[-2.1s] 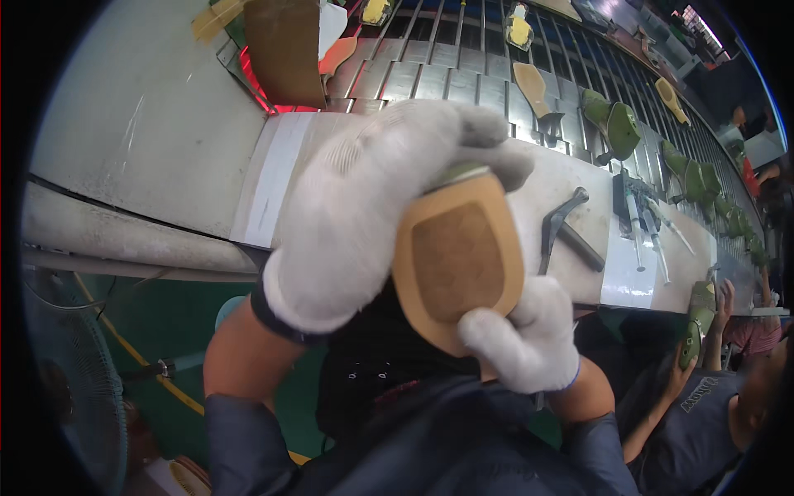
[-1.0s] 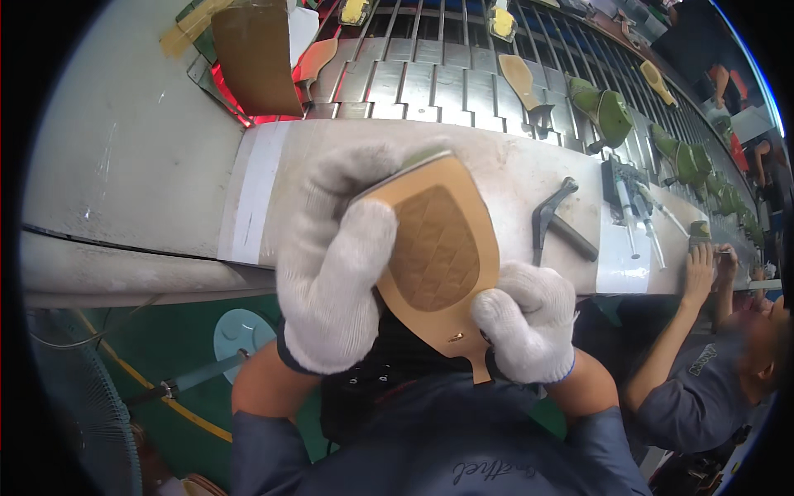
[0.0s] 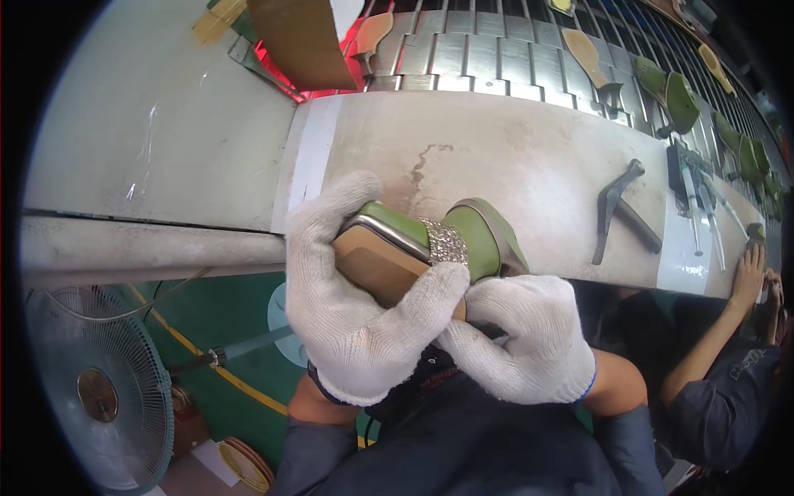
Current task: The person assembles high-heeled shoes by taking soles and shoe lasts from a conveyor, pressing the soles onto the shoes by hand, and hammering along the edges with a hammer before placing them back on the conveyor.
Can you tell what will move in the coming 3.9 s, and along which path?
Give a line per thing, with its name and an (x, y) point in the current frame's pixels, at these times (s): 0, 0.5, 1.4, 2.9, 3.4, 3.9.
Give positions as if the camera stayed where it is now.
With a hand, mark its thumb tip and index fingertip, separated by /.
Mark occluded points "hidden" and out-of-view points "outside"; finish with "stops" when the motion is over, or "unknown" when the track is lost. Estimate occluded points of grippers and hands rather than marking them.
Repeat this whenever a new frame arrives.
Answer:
green-lasted high-heeled shoe with glitter strap: (440, 244) (475, 257) (463, 224) (447, 220) (479, 222) (491, 215)
tan sole with heel: (387, 270) (451, 305) (490, 219) (473, 230) (514, 234) (529, 228)
left hand: (450, 271)/(352, 178) (434, 229)/(415, 195) (409, 104)/(443, 105) (463, 98)/(487, 110) (508, 93)/(522, 103) (527, 122)/(542, 105)
right hand: (443, 328)/(465, 325) (447, 337)/(471, 334) (527, 272)/(530, 247) (494, 151)/(493, 123) (505, 138)/(534, 136) (524, 187)/(543, 183)

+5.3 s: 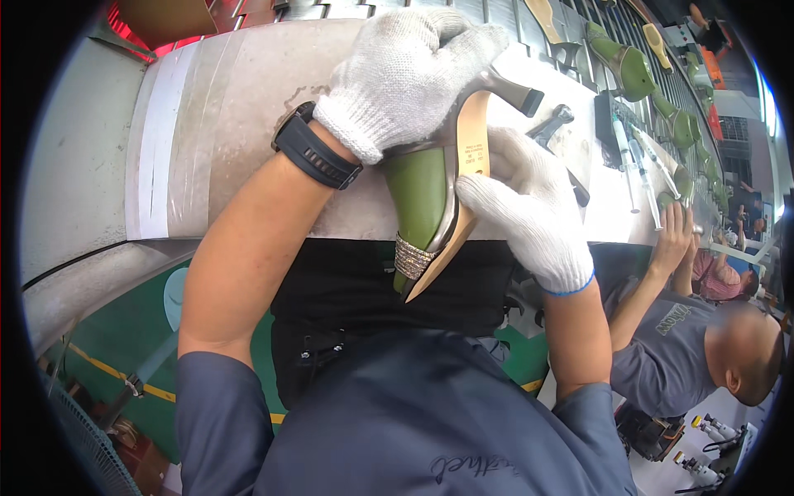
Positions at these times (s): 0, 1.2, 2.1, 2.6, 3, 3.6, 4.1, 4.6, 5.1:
green-lasted high-heeled shoe with glitter strap: (424, 174) (394, 154) (378, 165) (385, 162) (428, 144) (440, 133) (462, 130) (460, 139) (461, 148)
tan sole with heel: (469, 174) (413, 189) (385, 208) (401, 235) (453, 174) (468, 161) (492, 140) stops
dark cobbler's hammer: (555, 134) (555, 134) (555, 134) (555, 134) (555, 134) (538, 154) (572, 225) (629, 159) (629, 157)
left hand: (500, 33)/(498, 61) (395, 226)/(360, 140) (409, 238)/(376, 165) (435, 244)/(396, 173) (432, 203)/(404, 136) (429, 178)/(400, 146) (465, 157)/(480, 56) (451, 176)/(485, 72) (448, 181)/(485, 85)
right hand: (457, 180)/(456, 127) (440, 185)/(444, 105) (404, 223)/(394, 133) (428, 207)/(416, 140) (510, 142)/(544, 93) (552, 173)/(544, 126) (516, 211)/(517, 180) (595, 160)/(566, 126) (635, 174)/(583, 137)

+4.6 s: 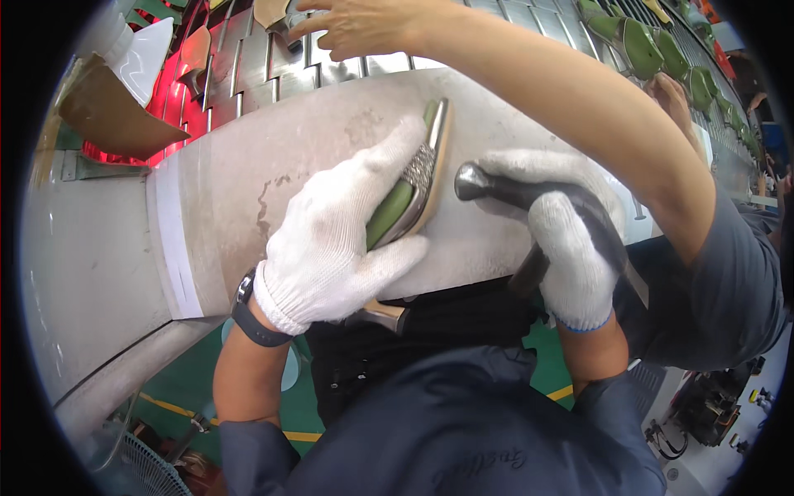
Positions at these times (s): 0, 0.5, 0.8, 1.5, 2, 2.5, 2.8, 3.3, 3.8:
green-lasted high-heeled shoe with glitter strap: (397, 205) (399, 214) (399, 214) (386, 215) (392, 213) (391, 209) (367, 223) (369, 212) (373, 204)
tan sole with heel: (433, 198) (437, 195) (431, 208) (412, 213) (407, 222) (408, 216) (394, 229) (387, 246) (400, 225)
dark cobbler's hammer: (558, 208) (558, 213) (576, 199) (501, 101) (478, 223) (397, 334) (425, 337) (412, 338) (436, 320)
left hand: (401, 240)/(406, 122) (399, 246)/(408, 138) (397, 243)/(410, 136) (382, 238)/(396, 132) (385, 234)/(395, 138) (390, 248)/(388, 133) (381, 264)/(374, 151) (353, 234)/(358, 168) (372, 229)/(364, 147)
right hand: (536, 200)/(502, 159) (573, 224)/(528, 166) (613, 206)/(554, 148) (467, 96)/(445, 93) (447, 234)/(449, 184) (381, 299)/(377, 270) (385, 312)/(385, 279) (393, 328)/(381, 296) (395, 312)/(387, 283)

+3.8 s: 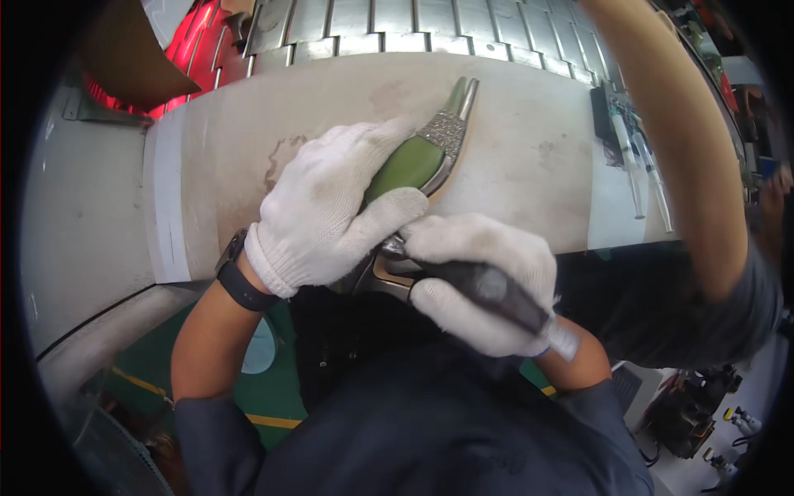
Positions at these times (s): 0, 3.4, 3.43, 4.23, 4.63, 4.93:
green-lasted high-heeled shoe with glitter strap: (409, 171) (369, 202) (369, 202) (368, 198) (372, 190) (375, 188)
tan sole with heel: (434, 196) (404, 191) (404, 189) (405, 180) (413, 186) (415, 185)
dark cobbler's hammer: (484, 285) (523, 171) (521, 165) (512, 137) (551, 299) (523, 392)
left hand: (406, 196)/(407, 115) (424, 261)/(419, 269) (427, 263)/(421, 270) (431, 260)/(425, 254) (423, 258)/(423, 248) (432, 255)/(427, 242)
right hand: (424, 283)/(424, 249) (454, 197)/(441, 177) (449, 189)/(437, 172) (443, 160)/(438, 161) (471, 315)/(467, 282) (462, 380)/(459, 355)

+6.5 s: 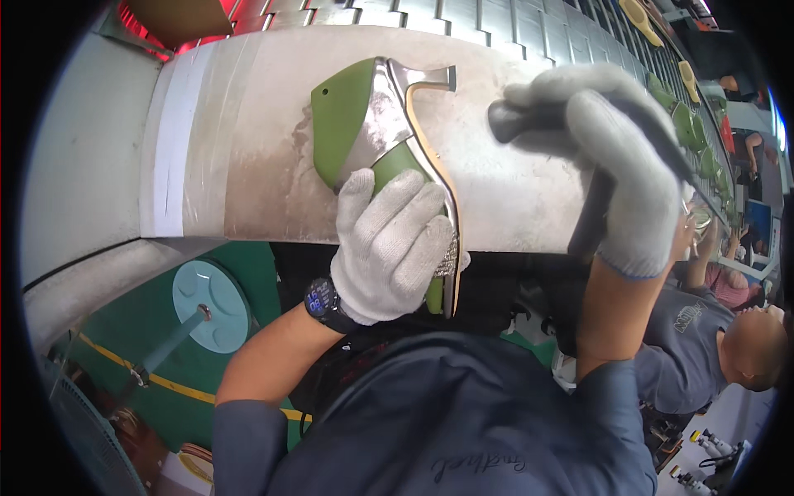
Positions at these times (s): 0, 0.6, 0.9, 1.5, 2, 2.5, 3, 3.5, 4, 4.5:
green-lasted high-heeled shoe with glitter strap: (387, 159) (405, 153) (352, 135) (544, 47) (586, 25) (601, 38) stops
tan sole with heel: (434, 161) (454, 159) (385, 198) (544, 70) hidden hidden hidden hidden hidden hidden
dark cobbler's hammer: (589, 124) (570, 235) (533, 161) stops
tan sole with heel: hidden hidden outside outside outside outside (562, 23) (562, 26) (555, 27) (564, 87)
green-lasted high-heeled shoe with glitter strap: hidden hidden hidden outside outside outside outside outside (299, 23) (341, 109)
left hand: (461, 242)/(446, 213) (476, 248)/(467, 213) (368, 246)/(318, 149) (399, 179)/(388, 120) (405, 143)/(394, 85) outside outside outside (285, 105)/(223, 28) (304, 176)/(233, 140)
right hand: (527, 118)/(503, 112) (531, 233)/(516, 197) (556, 174)/(555, 130) (618, 86)/(584, 58) (560, 8)/outside (485, 18)/(488, 4) (514, 23)/(502, 22) (501, 20)/(491, 20) (493, 14)/(488, 13) (501, 140)/(557, 91)

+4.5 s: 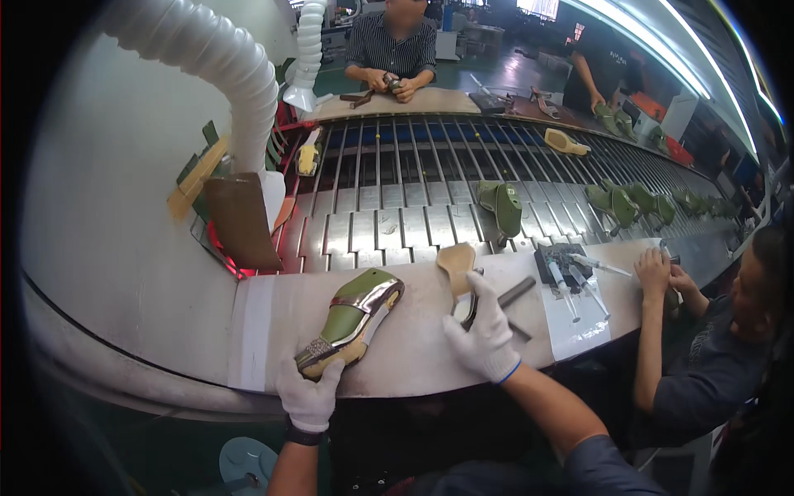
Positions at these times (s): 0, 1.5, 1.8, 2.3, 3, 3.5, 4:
tan sole with heel: (459, 273) (411, 290) (421, 290) (456, 388) (406, 373) (386, 376) (384, 373)
green-lasted high-heeled shoe with glitter strap: (354, 320) (343, 324) (308, 354) (307, 318) (371, 336) (368, 343) (371, 346)
left hand: (340, 359)/(295, 337) (333, 360)/(294, 334) (287, 352)/(260, 316) (278, 277)/(276, 238) (370, 363)/(390, 287) (414, 412)/(394, 299) (403, 384)/(396, 301)
right hand: (446, 316)/(466, 272) (425, 312)/(430, 312) (450, 332)/(448, 313) (476, 399)/(464, 400) (408, 395)/(403, 407) (404, 403)/(391, 404) (404, 404)/(393, 407)

